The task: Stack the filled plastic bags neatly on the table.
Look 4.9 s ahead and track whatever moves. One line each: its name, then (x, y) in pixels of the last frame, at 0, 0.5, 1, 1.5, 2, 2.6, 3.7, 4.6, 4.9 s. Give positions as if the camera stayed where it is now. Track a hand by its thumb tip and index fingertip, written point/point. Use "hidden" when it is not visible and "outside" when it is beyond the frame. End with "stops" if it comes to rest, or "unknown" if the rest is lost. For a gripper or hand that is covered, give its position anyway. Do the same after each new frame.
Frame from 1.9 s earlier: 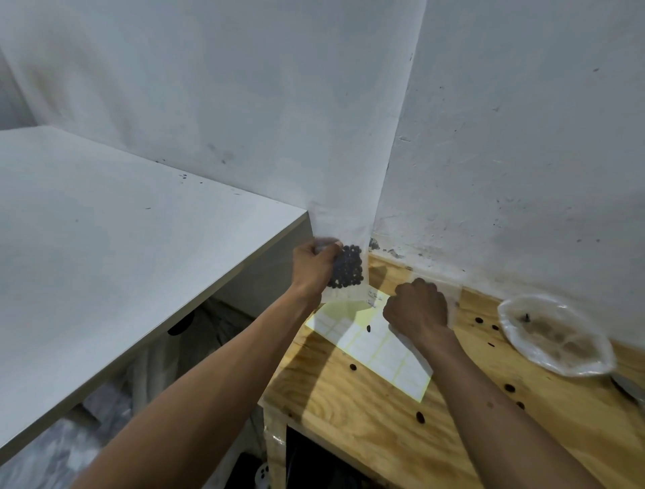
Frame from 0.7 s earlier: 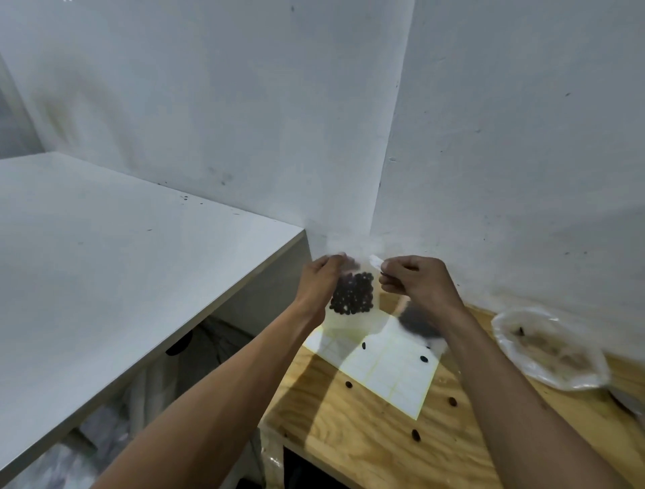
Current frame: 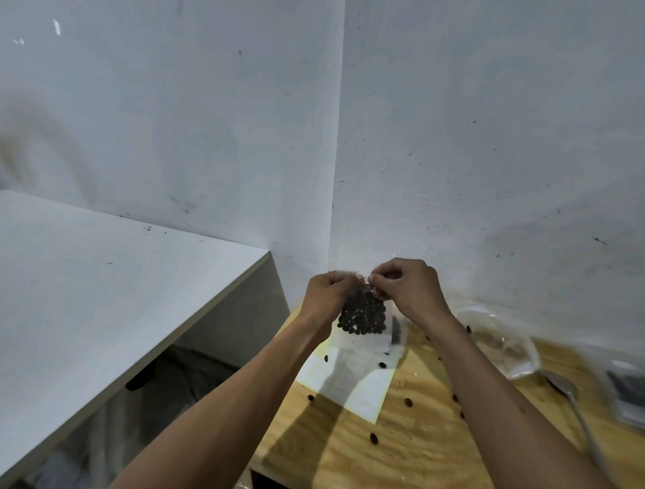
clear pouch of black beans: (363, 310) (392, 321) (471, 317) outside (638, 387) (631, 387) stops
clear pouch of black beans: (397, 329) (397, 329) (397, 329) (397, 329) (397, 329) (397, 329) (355, 307) (292, 297) (289, 299)
small white sticker label: (368, 282) (399, 292) (492, 285) outside outside hidden hidden hidden hidden
left hand: (362, 278)/(364, 286) (387, 285)/(388, 300) (465, 297)/(457, 312) outside/(605, 345) (643, 392)/(609, 378) (576, 311)/(567, 301) (352, 278)/(347, 285) (281, 271)/(280, 278) (279, 273)/(279, 280)
right hand: (371, 277)/(372, 278) (397, 282)/(398, 281) (476, 331)/(477, 325) outside outside (635, 332)/(635, 324) (382, 305)/(382, 291) (340, 339)/(334, 348) (338, 335)/(335, 337)

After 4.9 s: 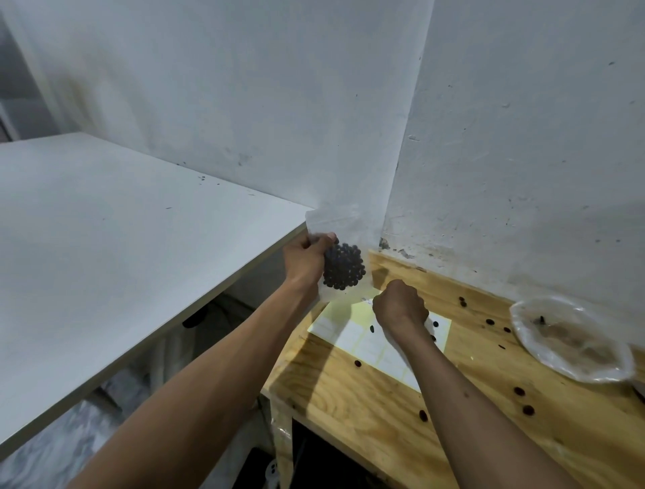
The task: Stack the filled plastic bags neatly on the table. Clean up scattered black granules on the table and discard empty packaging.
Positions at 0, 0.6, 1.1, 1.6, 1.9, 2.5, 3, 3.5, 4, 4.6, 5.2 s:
clear pouch of black beans: (343, 262) (353, 252) (449, 289) (487, 298) (488, 300) (498, 312) (507, 309) outside outside outside outside
small white sticker label: hidden (403, 279) (470, 254) (503, 259) (500, 261) (508, 273) (516, 272) outside outside hidden hidden
left hand: (335, 234)/(334, 241) (340, 219)/(346, 228) (449, 245)/(461, 246) (502, 264)/(505, 261) (494, 261)/(494, 265) (496, 274)/(496, 268) (501, 269)/(497, 268) outside outside (634, 286)/(622, 273) (378, 289)/(376, 274)
right hand: (388, 305)/(385, 307) (418, 282)/(409, 289) (481, 258)/(482, 257) (514, 261)/(516, 259) (515, 259)/(558, 245) (519, 275)/(549, 256) (524, 317)/(531, 297) outside outside outside (377, 331)/(385, 337)

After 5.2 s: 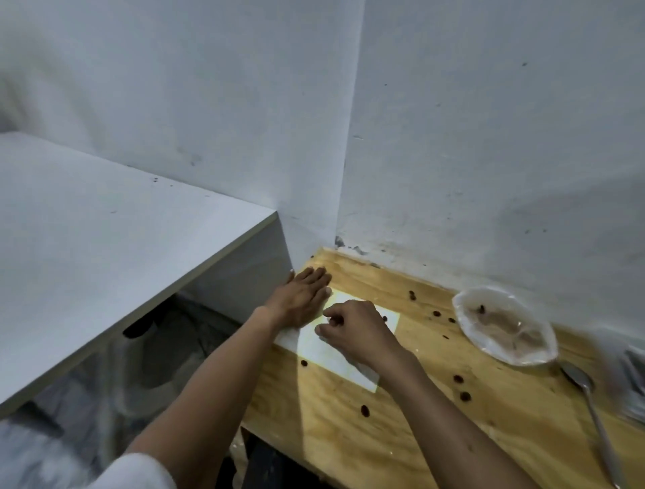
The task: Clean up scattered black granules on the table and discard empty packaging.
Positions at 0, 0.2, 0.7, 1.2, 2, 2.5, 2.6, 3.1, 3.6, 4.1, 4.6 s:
handful of loose black beans: (321, 326) (320, 325) (393, 312) (390, 317) (381, 335) (319, 355) (320, 351) (387, 382) (414, 367) (353, 372) (437, 349)
left hand: (328, 287)/(329, 272) (326, 288)/(328, 272) (329, 290)/(334, 275) (328, 290)/(334, 275) (328, 290)/(333, 276) (327, 289)/(333, 275) (327, 289)/(333, 275) (328, 291)/(334, 275) (340, 294)/(344, 272) (372, 306)/(371, 283) (375, 305)/(367, 288)
right hand: (322, 329)/(331, 334) (328, 327)/(331, 344) (388, 304)/(381, 308) (379, 309)/(381, 323) (371, 316)/(364, 323) (297, 362)/(299, 359) (302, 354)/(308, 364) (353, 408)/(360, 387) (382, 368)/(387, 369) (336, 377)/(334, 377) (413, 335)/(421, 356)

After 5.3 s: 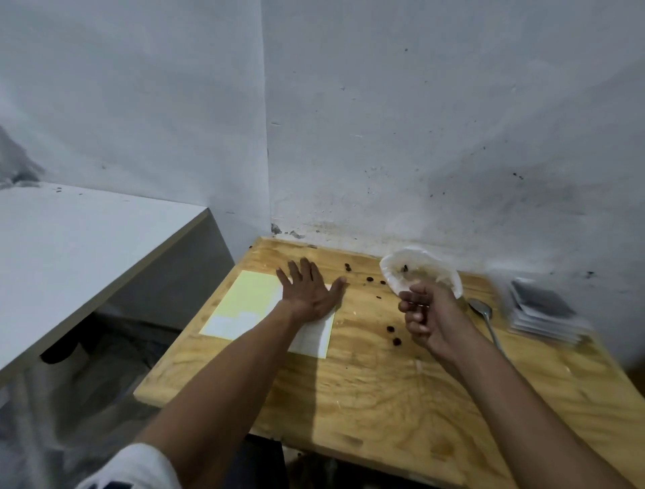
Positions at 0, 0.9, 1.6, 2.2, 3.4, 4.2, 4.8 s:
handful of loose black beans: (420, 310) (408, 334) (396, 327) hidden hidden hidden hidden
right hand: (407, 290)/(400, 300) (382, 334)/(385, 328) (371, 324)/(374, 325) (392, 268)/(391, 280) (367, 276)/(369, 278) (347, 259)/(348, 265) (337, 263)/(339, 264)

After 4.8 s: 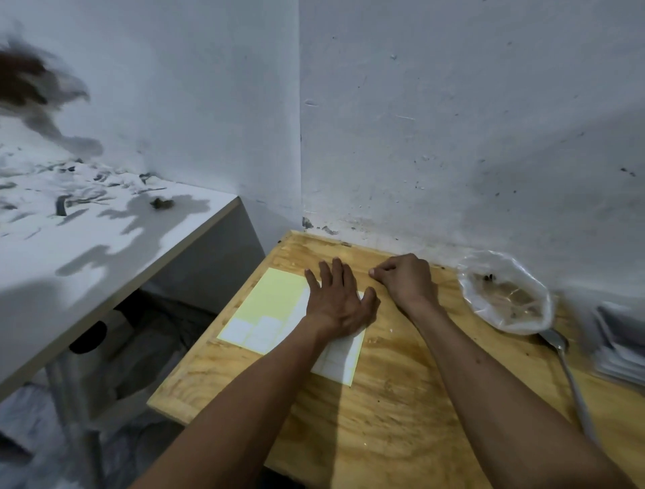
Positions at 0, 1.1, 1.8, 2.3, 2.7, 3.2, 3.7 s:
open plastic bag with rolled rim: (506, 292) (560, 281) (462, 238) (454, 244) (558, 279) hidden hidden
handful of loose black beans: hidden hidden hidden hidden (558, 342) outside hidden
left hand: (371, 289)/(343, 263) (470, 246)/(463, 244) (386, 210)/(386, 214) (384, 218)/(386, 222) (447, 230)/(448, 227) outside outside
right hand: (374, 268)/(376, 269) (591, 301)/(628, 321) (421, 313)/(424, 311) (438, 299)/(449, 310) (535, 318)/(535, 321) outside outside

